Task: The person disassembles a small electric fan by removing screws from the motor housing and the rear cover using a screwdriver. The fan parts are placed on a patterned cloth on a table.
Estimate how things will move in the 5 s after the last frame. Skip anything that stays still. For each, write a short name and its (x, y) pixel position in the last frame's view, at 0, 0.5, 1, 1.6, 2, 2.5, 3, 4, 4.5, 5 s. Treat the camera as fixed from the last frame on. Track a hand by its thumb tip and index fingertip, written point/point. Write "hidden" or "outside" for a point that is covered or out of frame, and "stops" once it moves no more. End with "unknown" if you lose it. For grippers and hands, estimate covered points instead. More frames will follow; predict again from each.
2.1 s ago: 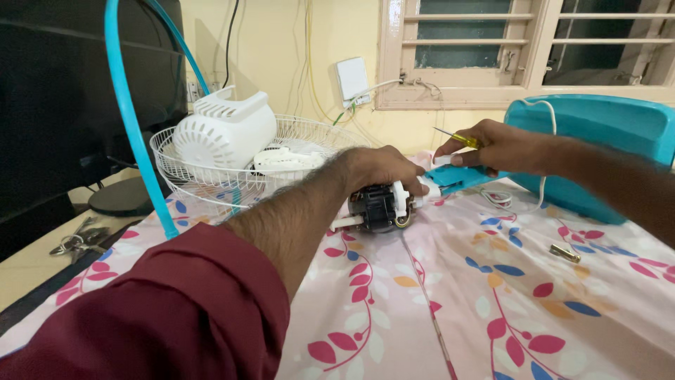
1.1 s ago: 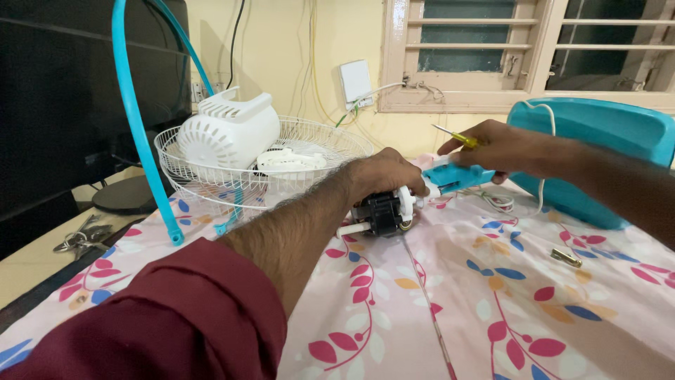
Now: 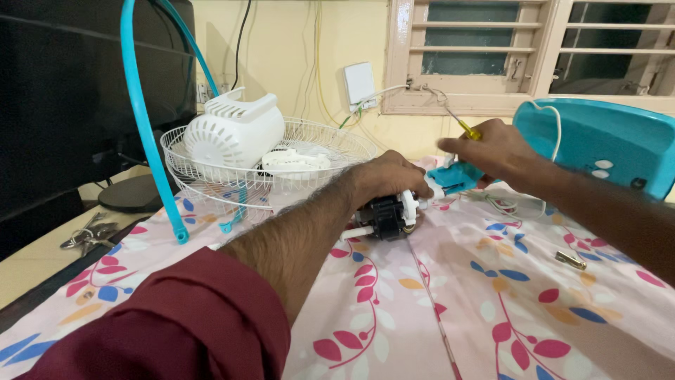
yellow-handled screwdriver: (469, 131) (465, 141) (477, 128) (480, 131) (465, 137) (468, 136) (497, 145) (554, 163) (539, 159) (554, 162)
teal fan base with black bottom: (597, 151) (597, 151) (597, 151) (597, 151) (597, 151) (597, 151) (593, 150) (624, 166) (616, 159) (637, 145)
left hand: (429, 196)/(423, 194) (429, 195)/(421, 181) (429, 198)/(423, 176) (427, 198)/(422, 175) (429, 196)/(421, 174) (428, 198)/(421, 177) (432, 196)/(421, 174) (429, 197)/(412, 190) stops
right hand: (445, 151)/(458, 157) (444, 162)/(437, 167) (457, 150)/(453, 151) (469, 161)/(447, 154) (459, 156)/(446, 157) (468, 157)/(446, 144) (477, 146)/(485, 172) (501, 151)/(505, 168) (492, 142)/(493, 154) (501, 148)/(511, 162)

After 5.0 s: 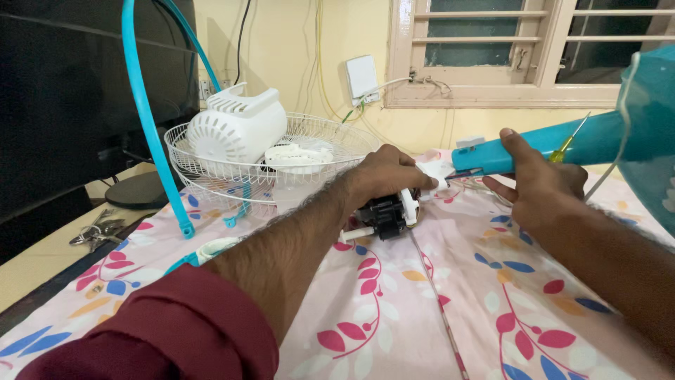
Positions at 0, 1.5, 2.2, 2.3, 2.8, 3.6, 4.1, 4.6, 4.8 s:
yellow-handled screwdriver: (560, 152) (577, 152) (560, 159) (561, 162) (550, 144) (368, 225) (501, 226) (616, 226) (633, 232)
black fan motor with white bracket: (389, 214) (415, 173) (408, 182) (413, 185) (406, 177) stops
teal fan base with black bottom: (646, 132) (674, 149) (670, 148) (664, 148) (625, 151) (535, 179) (464, 205) (485, 192) (509, 202)
left hand: (434, 187)/(418, 184) (402, 202)/(425, 148) (382, 207)/(385, 176) (402, 201)/(400, 171) (630, 223)/(541, 217) (455, 92)/(447, 113) (399, 134)/(370, 113) (434, 151)/(385, 156) (463, 148)/(396, 148)
right hand: (506, 139)/(516, 153) (528, 134)/(562, 160) (511, 147)/(538, 161) (513, 151)/(548, 169) (489, 153)/(507, 167) (347, 255)/(333, 279) (558, 255)/(545, 268) (562, 251)/(553, 266) (570, 232)/(560, 249)

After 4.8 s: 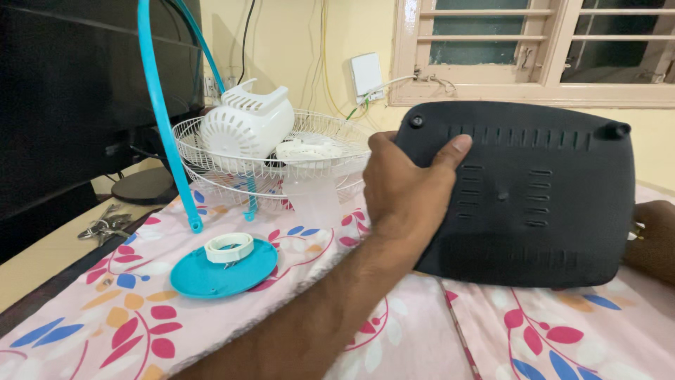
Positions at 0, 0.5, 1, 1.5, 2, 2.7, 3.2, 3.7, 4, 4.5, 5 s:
yellow-handled screwdriver: (636, 230) (636, 176) (638, 153) (641, 127) (618, 152) (609, 164) (605, 163) (609, 167) (604, 167) (599, 167) (598, 167)
teal fan base with black bottom: (512, 194) (511, 193) (532, 132) (509, 142) (490, 176) (490, 180) stops
white plastic ring nut: (229, 248) (229, 248) (229, 248) (229, 248) (229, 248) (229, 248) (229, 248) (229, 248) (229, 248) (236, 248) (225, 234)
left hand: (467, 141)/(400, 141) (455, 152)/(383, 148) (402, 295)/(357, 248) (498, 356)/(409, 253) (392, 160)/(384, 166) (412, 164)/(388, 164) (400, 172)/(381, 159) (354, 169)/(330, 177) (299, 159)/(289, 167) (228, 258)/(242, 225) (218, 227)/(229, 202)
right hand: (573, 229)/(562, 246) (585, 181)/(570, 202) (609, 122)/(583, 146) (588, 122)/(573, 151) (564, 140)/(542, 169) (569, 158)/(556, 201) (567, 153)/(557, 189) (568, 150)/(548, 190) (568, 153)/(552, 190) (562, 153)/(547, 190) (562, 152)/(546, 195)

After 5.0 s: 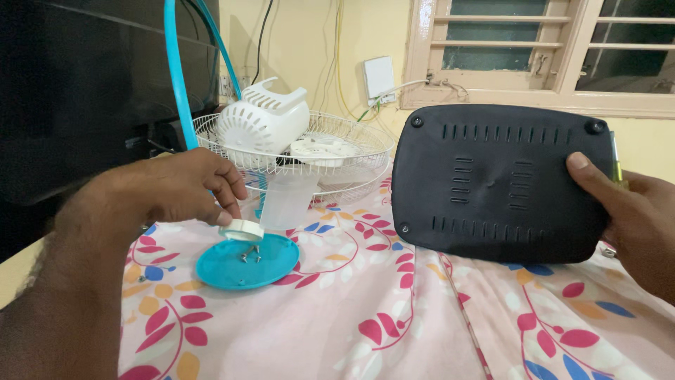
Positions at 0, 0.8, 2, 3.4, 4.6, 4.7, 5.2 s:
yellow-handled screwdriver: (617, 171) (623, 168) (620, 177) (671, 246) outside (632, 224) (603, 172)
teal fan base with black bottom: (500, 184) (503, 182) (505, 184) (459, 145) (482, 188) (487, 188) (494, 171)
white plastic ring nut: (242, 230) hidden (252, 246) stops
left hand: (232, 223)/(242, 198) (392, 100)/(358, 65) (462, 171)/(410, 173) (387, 129)/(381, 153) (412, 168)/(389, 158) (412, 182)/(399, 162) (423, 192)/(414, 152)
right hand: (580, 155)/(561, 198) (583, 152)/(572, 196) (589, 162)/(573, 208) (623, 257)/(614, 251) (581, 239)/(608, 234) (558, 233)/(591, 229) (549, 192)/(569, 194)

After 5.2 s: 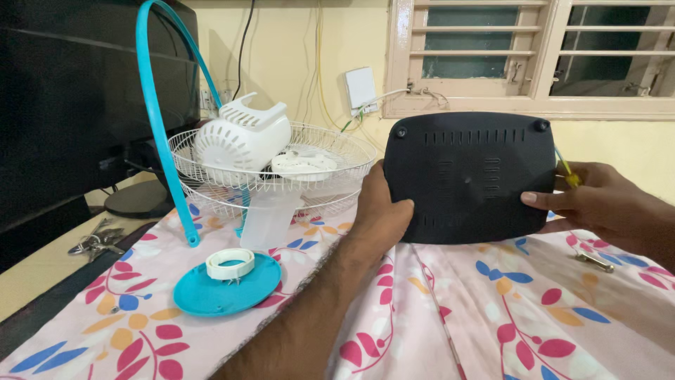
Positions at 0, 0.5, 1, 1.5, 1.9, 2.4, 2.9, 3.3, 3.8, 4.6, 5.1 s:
yellow-handled screwdriver: (571, 176) (597, 171) (602, 182) (607, 193) hidden hidden hidden (612, 178) (613, 162) (444, 245) (445, 256)
teal fan base with black bottom: (469, 178) (491, 178) (474, 192) (504, 173) (558, 147) (599, 122) (586, 109) (511, 157) (480, 185) (482, 185) (486, 185)
left hand: (403, 201)/(393, 162) (434, 208)/(395, 181) (401, 215)/(394, 169) (433, 207)/(421, 176) (468, 269)/(433, 237) (444, 231)/(430, 214) (416, 255)/(407, 234) (409, 219)/(417, 189) (416, 179)/(418, 176) (414, 197)/(420, 218) (413, 196)/(420, 207)
right hand: (523, 196)/(541, 198) (560, 186)/(547, 191) (549, 230)/(535, 205) (592, 157)/(567, 169) (625, 147)/(595, 161) (641, 145)/(604, 166) (639, 137)/(593, 165) (599, 139)/(566, 145) (568, 167)/(582, 175) (447, 256)/(451, 257) (458, 268)/(467, 273)

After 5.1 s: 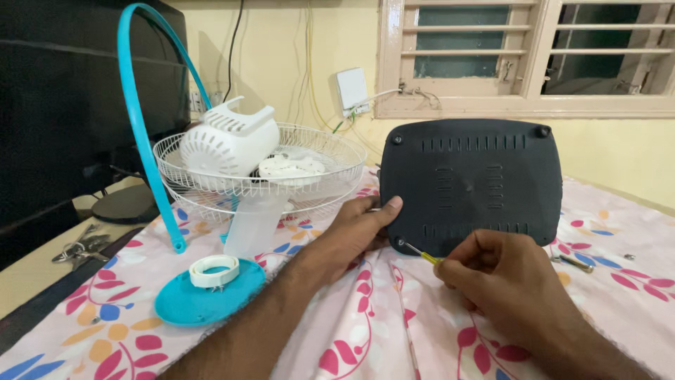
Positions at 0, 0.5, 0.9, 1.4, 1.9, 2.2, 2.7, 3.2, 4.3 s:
yellow-handled screwdriver: (431, 259) (423, 263) (419, 261) (420, 258) (419, 256) (419, 256) (414, 254) (410, 253) (440, 259)
teal fan base with black bottom: (470, 187) (466, 190) (465, 188) (465, 185) (469, 185) (470, 186) (469, 189) (467, 189) (488, 191)
left hand: (398, 199)/(407, 209) (389, 203)/(401, 214) (389, 199)/(398, 215) (389, 196)/(401, 213) (391, 196)/(400, 213) (394, 199)/(394, 208) (396, 201)/(390, 209) (395, 201)/(391, 210) (427, 202)/(419, 220)
right hand: (444, 271)/(453, 275) (436, 271)/(445, 278) (436, 276)/(443, 281) (437, 271)/(447, 279) (433, 263)/(444, 276) (428, 261)/(448, 269) (409, 256)/(438, 262) (421, 267)/(422, 263) (445, 264)/(457, 270)

